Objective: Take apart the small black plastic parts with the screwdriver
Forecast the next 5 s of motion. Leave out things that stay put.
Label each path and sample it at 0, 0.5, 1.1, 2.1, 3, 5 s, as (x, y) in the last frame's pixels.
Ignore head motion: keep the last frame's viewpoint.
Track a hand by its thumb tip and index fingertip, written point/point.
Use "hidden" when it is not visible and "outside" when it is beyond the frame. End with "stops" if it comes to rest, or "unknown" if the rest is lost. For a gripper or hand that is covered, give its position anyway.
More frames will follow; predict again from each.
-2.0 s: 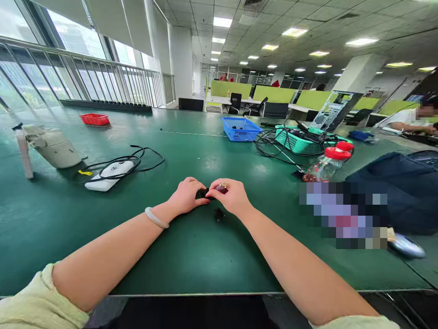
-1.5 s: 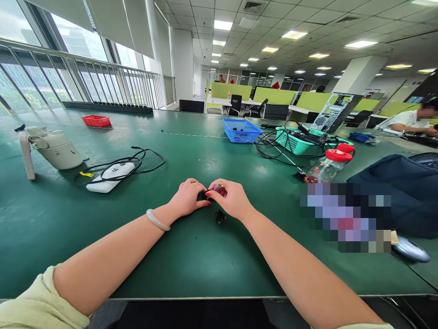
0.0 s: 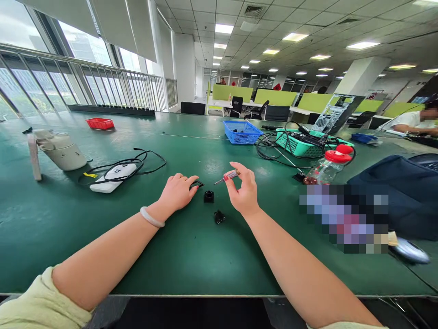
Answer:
small clear-handled screwdriver: (227, 176) (225, 183) (244, 178) (238, 180) stops
black plastic housing: (209, 196) (209, 196) (218, 215) hidden hidden hidden
left hand: (197, 187)/(197, 179) (203, 194)/(195, 192) (233, 226)/(224, 206) (127, 195)/(121, 197) unknown
right hand: (228, 177)/(227, 165) (224, 180)/(223, 168) (248, 171)/(256, 164) (240, 174)/(247, 168) stops

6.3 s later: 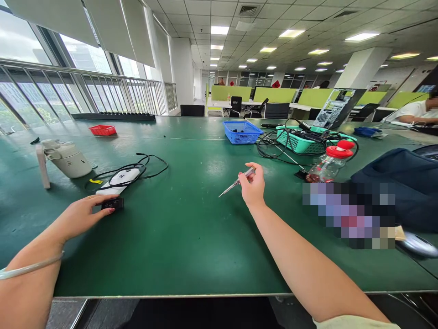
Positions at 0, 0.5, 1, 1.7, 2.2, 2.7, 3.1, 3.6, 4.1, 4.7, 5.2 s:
small clear-handled screwdriver: (238, 181) (237, 179) (230, 176) (227, 180) (228, 179) (232, 180) (232, 181) (225, 183) hidden hidden (234, 178)
black plastic housing: (114, 204) (132, 206) (211, 195) (209, 195) (210, 195) (210, 195) (210, 195) (210, 195) (205, 193) (206, 193) (210, 195)
left hand: (117, 204)/(118, 197) (135, 206)/(135, 201) (212, 199)/(215, 191) (210, 199)/(213, 192) (211, 199)/(214, 192) (211, 199)/(214, 192) (211, 198)/(213, 192) (211, 199)/(214, 191) (209, 200)/(214, 195) (210, 198)/(215, 191) (210, 200)/(214, 190)
right hand: (240, 174)/(245, 167) (238, 173)/(244, 165) (232, 175)/(237, 163) (228, 180)/(227, 168) (229, 179)/(228, 166) (231, 174)/(236, 170) (233, 174)/(240, 169) (225, 182)/(225, 171) (202, 214)/(195, 221) (208, 208)/(197, 216) (237, 173)/(242, 166)

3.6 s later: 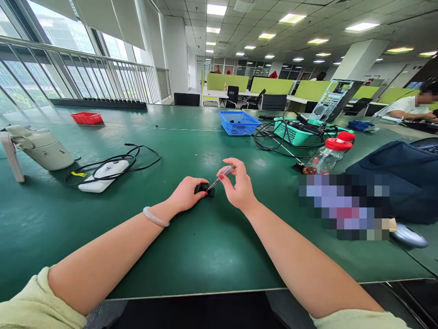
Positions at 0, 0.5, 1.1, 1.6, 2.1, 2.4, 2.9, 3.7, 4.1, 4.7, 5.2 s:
small clear-handled screwdriver: (222, 176) hidden hidden (231, 170) (218, 175) (229, 171) (223, 173) (220, 177) (212, 182) (212, 182) (217, 177)
left hand: (206, 193)/(209, 185) (204, 193)/(209, 188) (204, 192)/(211, 185) (205, 194)/(209, 183) (206, 198)/(212, 187) (200, 195)/(208, 185) (201, 195)/(209, 186) (204, 198)/(209, 186) (206, 200)/(209, 190) (206, 199)/(205, 196) (206, 198)/(210, 191)
right hand: (221, 176)/(222, 163) (196, 210)/(189, 217) (203, 203)/(191, 211) (234, 165)/(240, 158) (217, 177)/(212, 167) (232, 167)/(232, 158) (222, 170)/(222, 163) (213, 177)/(216, 169) (213, 183)/(207, 177) (209, 184)/(202, 175) (215, 178)/(210, 168)

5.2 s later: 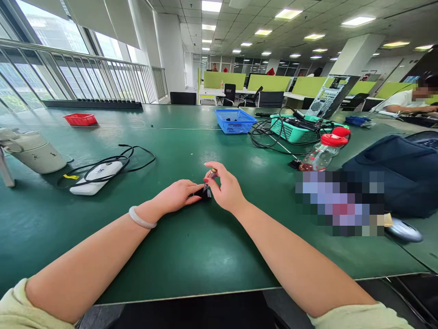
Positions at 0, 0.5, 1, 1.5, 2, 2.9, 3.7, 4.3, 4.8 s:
small clear-handled screwdriver: (210, 176) (226, 166) (225, 171) (230, 171) (227, 173) (225, 175) stops
black plastic housing: (204, 193) (201, 194) (201, 194) (203, 193) (151, 201) (65, 193) hidden hidden hidden
left hand: (201, 198)/(205, 191) (189, 180)/(194, 173) (195, 185)/(192, 188) (205, 197)/(208, 194) (152, 203)/(160, 197) (69, 193)/(69, 181) (65, 203)/(82, 196) (70, 205)/(83, 198) (83, 207)/(92, 198)
right hand: (208, 178)/(203, 168) (229, 161)/(232, 158) (227, 165)/(228, 161) (234, 161)/(237, 158) (231, 163)/(233, 159) (228, 165)/(228, 161) stops

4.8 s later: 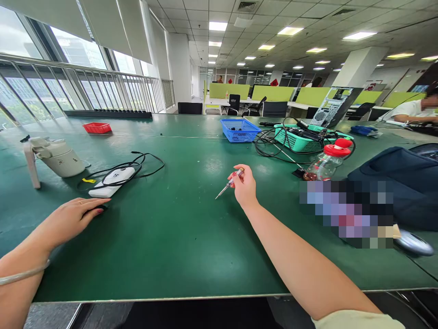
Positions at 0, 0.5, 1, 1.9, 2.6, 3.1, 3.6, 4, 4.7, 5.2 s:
small clear-handled screwdriver: (231, 183) (230, 183) (230, 183) (231, 183) (230, 183) (230, 182) (232, 184) (220, 191) (230, 184) (231, 183)
black plastic housing: (101, 208) (97, 211) (97, 211) (95, 208) (99, 208) (184, 198) (206, 198) stops
left hand: (101, 209)/(108, 200) (84, 215)/(84, 212) (74, 214)/(68, 225) (91, 212)/(100, 201) (105, 206)/(104, 207) (186, 203)/(187, 195) (208, 203)/(210, 189) (207, 205)/(212, 195) stops
right hand: (233, 173)/(234, 170) (232, 173)/(234, 170) (232, 173)/(234, 170) (233, 173)/(234, 169) (232, 173)/(233, 169) (220, 181)/(227, 184) (227, 171)/(231, 183) (210, 187)/(218, 196) (229, 175)/(230, 182) (228, 171)/(233, 182)

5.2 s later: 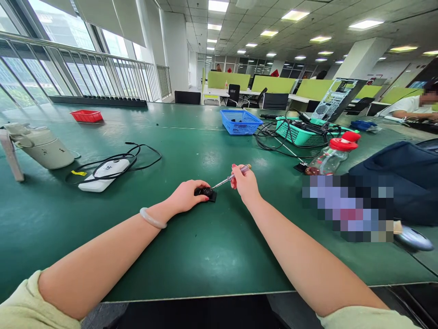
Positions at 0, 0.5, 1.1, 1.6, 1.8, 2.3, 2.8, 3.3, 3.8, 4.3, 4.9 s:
small clear-handled screwdriver: (233, 176) (232, 177) (227, 177) (228, 178) (229, 178) (232, 181) (224, 177) (226, 173) (220, 176) (216, 179) (222, 175)
right hand: (230, 163)/(234, 176) (226, 165)/(237, 179) (233, 167)/(231, 170) (235, 170)/(235, 171) (236, 170)/(236, 172) (232, 162)/(234, 168) (217, 174)/(225, 175) (225, 169)/(227, 162) (220, 177)/(219, 164) (213, 181)/(210, 172) (216, 175)/(222, 173)

